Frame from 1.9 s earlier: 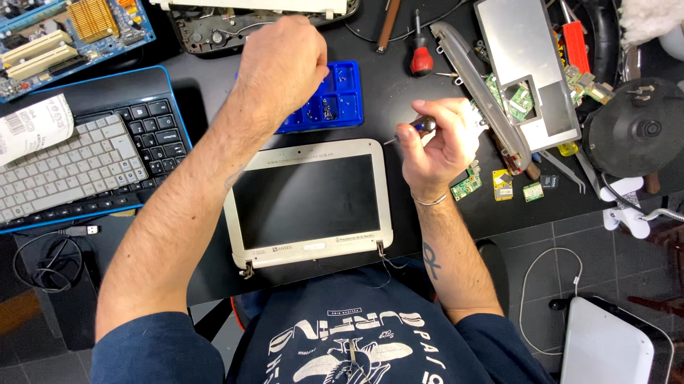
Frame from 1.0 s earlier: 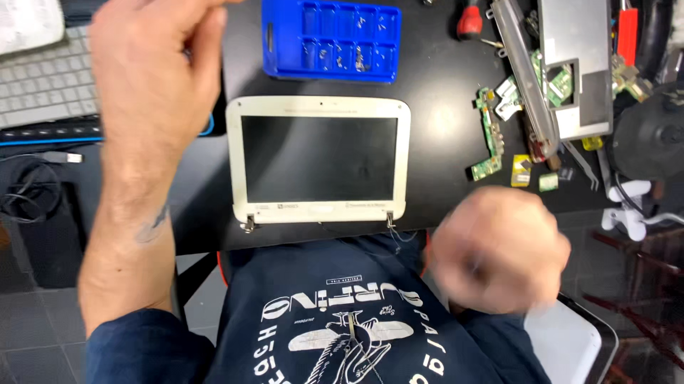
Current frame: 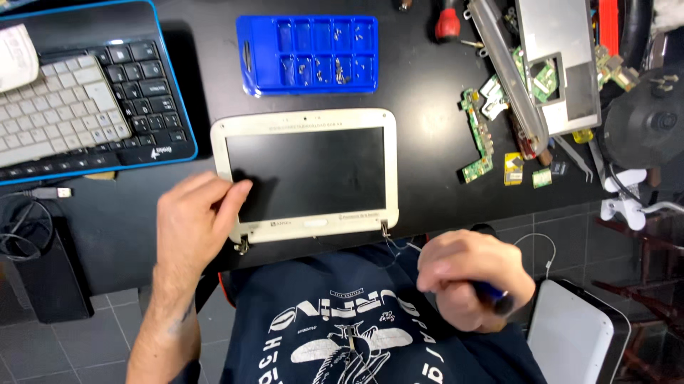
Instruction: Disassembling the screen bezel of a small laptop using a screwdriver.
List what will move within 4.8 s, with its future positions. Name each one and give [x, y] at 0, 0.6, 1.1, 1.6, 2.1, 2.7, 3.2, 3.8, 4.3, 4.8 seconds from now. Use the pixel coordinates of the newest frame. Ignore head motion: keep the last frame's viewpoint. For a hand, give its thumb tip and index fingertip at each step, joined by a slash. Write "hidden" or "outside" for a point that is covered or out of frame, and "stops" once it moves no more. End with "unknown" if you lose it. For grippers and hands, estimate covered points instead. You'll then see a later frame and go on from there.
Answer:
blue-handled screwdriver: [481, 288] [446, 160] [411, 113] [402, 103] [409, 98] [406, 100] [412, 98] [410, 97] [420, 107] [413, 114]
left hand: [246, 182]/[220, 211] [223, 211]/[213, 237] [225, 206]/[219, 232] [226, 202]/[220, 228] [227, 201]/[221, 227] [229, 202]/[213, 231] [231, 202]/[212, 232] [245, 224]/[227, 238] [306, 75]/[296, 84] [322, 33]/[327, 40]
right hand: [455, 283]/[434, 271] [494, 167]/[446, 158] [415, 121]/[419, 112] [402, 103]/[412, 103] [407, 104]/[416, 98] [408, 112]/[431, 101] [416, 112]/[439, 103] [413, 108]/[432, 103] [421, 121]/[438, 115] [415, 124]/[429, 119]

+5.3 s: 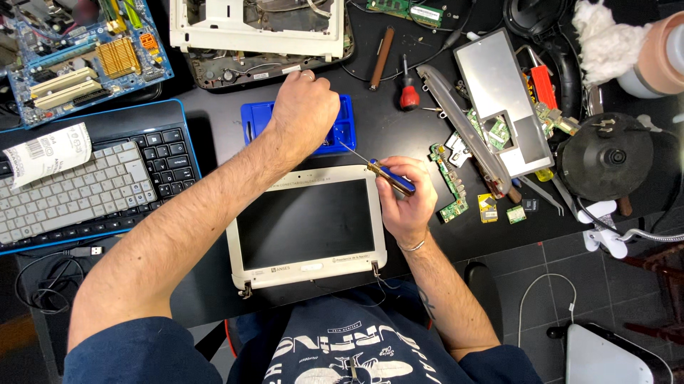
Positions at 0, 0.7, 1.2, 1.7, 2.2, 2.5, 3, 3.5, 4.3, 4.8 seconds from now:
blue-handled screwdriver: [378, 169] [377, 168] [377, 168] [377, 169] [371, 173] [361, 191] [325, 250] [323, 267] [328, 263] [342, 252]
tiny screw: hidden hidden hidden hidden hidden hidden [275, 244] [275, 249] [284, 251] [303, 241]
left hand: [314, 116]/[320, 114] [313, 118]/[320, 115] [312, 117]/[319, 113] [318, 103]/[316, 110] [309, 154]/[298, 157] [288, 225]/[284, 225] [276, 256]/[276, 249] [275, 254]/[274, 248] [277, 252]/[280, 249] [300, 242]/[301, 230]
right hand: [380, 177]/[391, 172] [379, 177]/[391, 172] [379, 177]/[391, 172] [379, 176]/[391, 171] [369, 179]/[384, 177] [361, 194]/[375, 187] [334, 256]/[342, 244] [333, 270]/[324, 256] [332, 267]/[327, 253] [345, 257]/[344, 241]

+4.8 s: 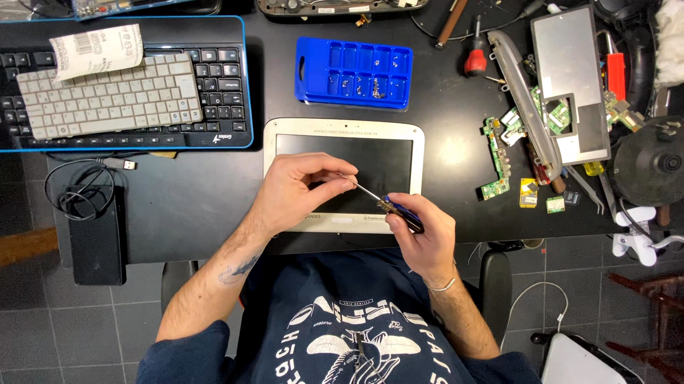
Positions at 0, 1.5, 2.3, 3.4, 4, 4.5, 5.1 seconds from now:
blue-handled screwdriver: [388, 205] [475, 123] [471, 147] [470, 155] [469, 159] [465, 153] [449, 120]
left hand: [353, 184]/[356, 171] [388, 106]/[427, 97] [399, 85]/[402, 100] [398, 91]/[392, 109] [417, 122]/[404, 130] [408, 124]/[405, 126] [412, 128]/[417, 131]
right hand: [390, 211]/[392, 194] [482, 124]/[483, 124] [476, 148]/[478, 149] [475, 158]/[475, 159] [469, 161]/[472, 160] [466, 155]/[471, 153] [440, 121]/[449, 110]

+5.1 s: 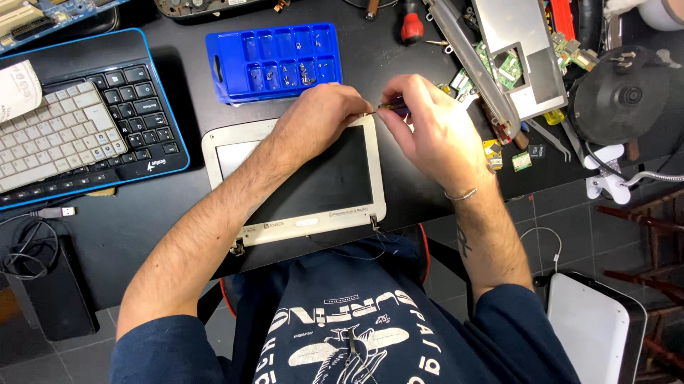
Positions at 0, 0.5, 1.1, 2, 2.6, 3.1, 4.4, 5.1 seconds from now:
blue-handled screwdriver: [389, 107] [376, 100] [367, 103] hidden hidden hidden hidden hidden
left hand: [360, 117]/[366, 120] [351, 114]/[361, 120] [342, 113]/[340, 122] [354, 120]/[346, 122] [336, 111]/[339, 117] [342, 112]/[338, 119] [333, 111]/[338, 126] [329, 115]/[341, 125]
right hand: [381, 110]/[386, 97] [371, 110]/[376, 97] [371, 111]/[385, 104] [389, 92]/[384, 93] [380, 113]/[357, 108] [388, 104]/[375, 112] [379, 108]/[368, 115] [381, 105]/[370, 99]

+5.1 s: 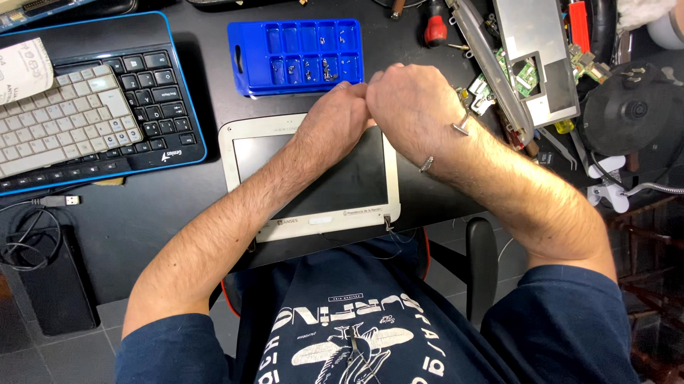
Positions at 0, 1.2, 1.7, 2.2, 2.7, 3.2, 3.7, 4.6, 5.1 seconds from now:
blue-handled screwdriver: hidden [435, 110] [414, 85] stops
brown precision screwdriver: [398, 7] [398, 7] [398, 7] outside [436, 88] [445, 101] [456, 111] [424, 63] [417, 64]
left hand: [349, 115]/[361, 126] [382, 121]/[380, 118] [376, 112]/[386, 112] [377, 113]/[387, 114] [384, 119]/[384, 120] [395, 124]/[393, 115] [400, 117]/[400, 129] [335, 18]/[333, 26] [339, 29]/[344, 32]
right hand: [408, 109]/[398, 102] [419, 124]/[432, 110] outside/[431, 18] outside [404, 110]/[403, 101] [406, 118]/[406, 100] [416, 120]/[414, 103] [422, 87]/[432, 86] [420, 89]/[432, 84]

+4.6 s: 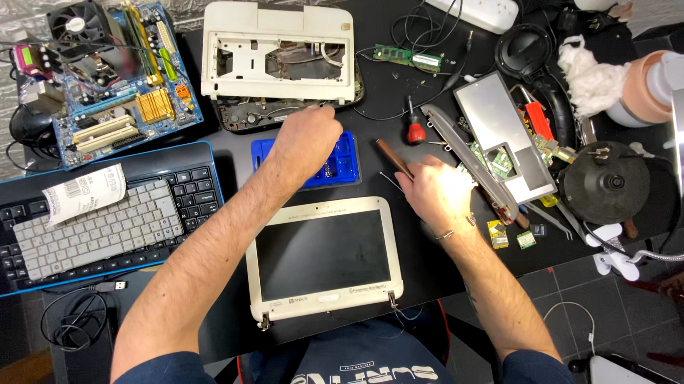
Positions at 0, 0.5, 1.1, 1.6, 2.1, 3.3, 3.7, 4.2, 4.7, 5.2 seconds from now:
brown precision screwdriver: [398, 162] [393, 163] [390, 165] [383, 159] [397, 147] stops
blue compartment screw tray: [306, 162] [306, 162] [302, 163] [307, 162] [312, 147] [319, 166] stops
left hand: [327, 134]/[326, 139] [332, 140]/[336, 141] [329, 143]/[316, 129] [300, 191]/[301, 126] [306, 179]/[300, 100] [294, 196]/[286, 139] [294, 194]/[300, 177] [296, 196]/[303, 189] [297, 196]/[303, 187] [306, 197]/[305, 186]
right hand: [403, 178]/[411, 176] [401, 180]/[411, 175] [401, 182]/[408, 170] [385, 181]/[391, 166] [359, 191]/[371, 144] [369, 192]/[363, 170] stops

